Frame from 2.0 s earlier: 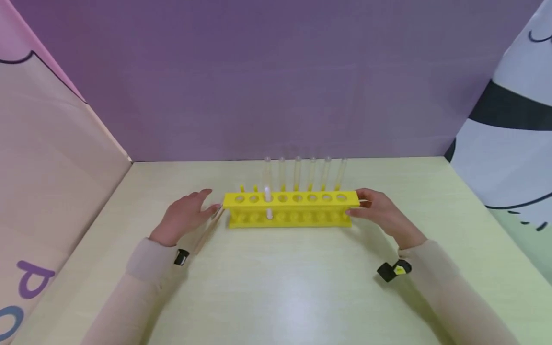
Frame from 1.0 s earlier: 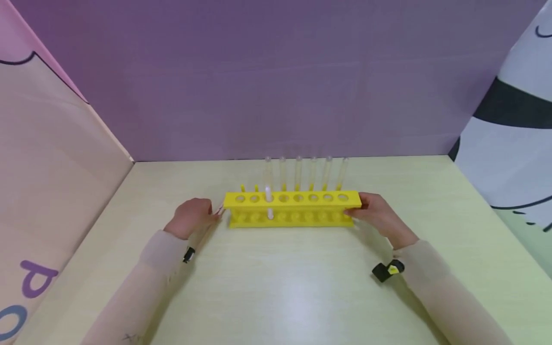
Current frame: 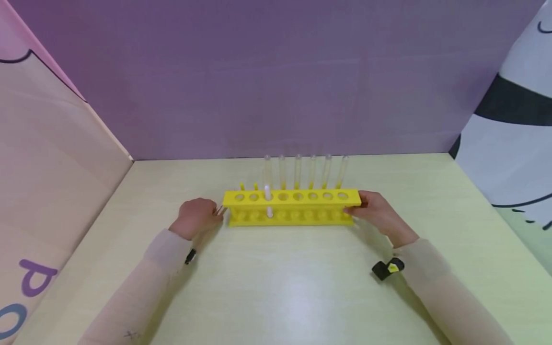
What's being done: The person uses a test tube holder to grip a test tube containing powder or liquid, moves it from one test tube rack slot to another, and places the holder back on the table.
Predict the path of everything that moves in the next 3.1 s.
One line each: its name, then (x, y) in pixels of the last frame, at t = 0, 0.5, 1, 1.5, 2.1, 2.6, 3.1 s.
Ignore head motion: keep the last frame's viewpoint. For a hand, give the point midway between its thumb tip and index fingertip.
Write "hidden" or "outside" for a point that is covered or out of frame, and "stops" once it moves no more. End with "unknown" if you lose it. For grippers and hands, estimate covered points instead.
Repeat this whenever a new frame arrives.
wooden test tube holder: (217, 214) (216, 209) (215, 195) (206, 184) (204, 177) (213, 172) (225, 170)
left hand: (218, 219) (218, 216) (210, 203) (202, 191) (200, 185) (208, 181) (218, 178)

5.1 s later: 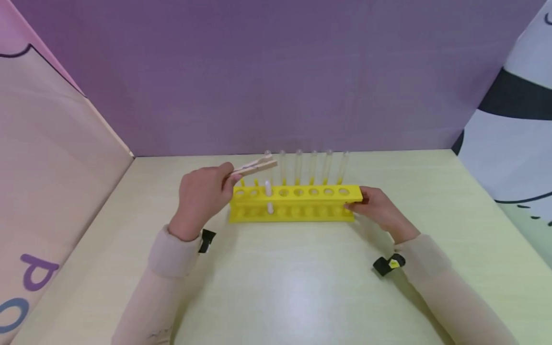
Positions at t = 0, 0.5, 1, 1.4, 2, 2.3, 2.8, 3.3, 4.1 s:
wooden test tube holder: (248, 170) (247, 170) (250, 170) (251, 172) (251, 173) (252, 176) (253, 182) stops
left hand: (235, 179) (235, 180) (237, 180) (239, 181) (240, 184) (241, 186) (242, 192) stops

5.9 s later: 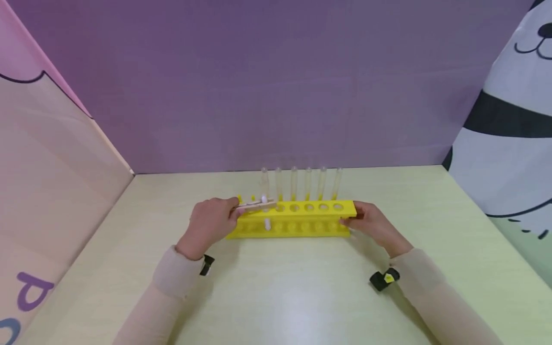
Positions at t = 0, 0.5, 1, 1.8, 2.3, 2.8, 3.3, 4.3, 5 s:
wooden test tube holder: (250, 207) (249, 203) (246, 195) (244, 186) (245, 184) (245, 181) (250, 181) (259, 185) (261, 193)
test tube with white powder: (264, 202) (264, 199) (262, 192) (262, 183) (262, 181) (263, 179) (267, 178) (276, 181) (278, 189)
left hand: (240, 216) (239, 210) (236, 203) (233, 194) (233, 193) (233, 192) (237, 191) (247, 194) (249, 200)

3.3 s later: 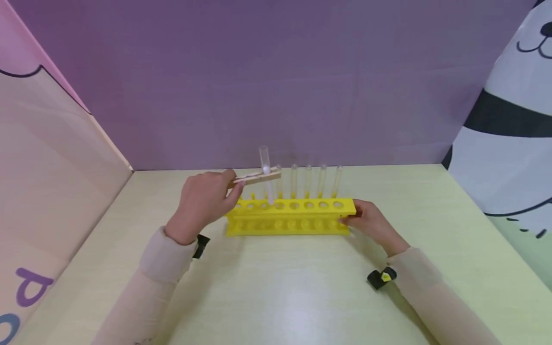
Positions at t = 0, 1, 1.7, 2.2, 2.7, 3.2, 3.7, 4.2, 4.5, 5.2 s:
wooden test tube holder: (250, 178) (259, 183) (261, 191) (262, 194) (261, 199) stops
test tube with white powder: (267, 175) (276, 179) (278, 186) (278, 191) (278, 195) (279, 198) stops
left hand: (237, 188) (247, 191) (249, 198) (251, 201) (251, 206) stops

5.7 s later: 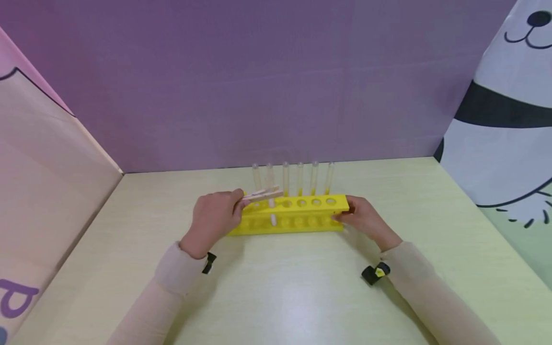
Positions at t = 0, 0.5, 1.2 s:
wooden test tube holder: (255, 196) (253, 191) (251, 184)
left hand: (243, 206) (239, 202) (238, 195)

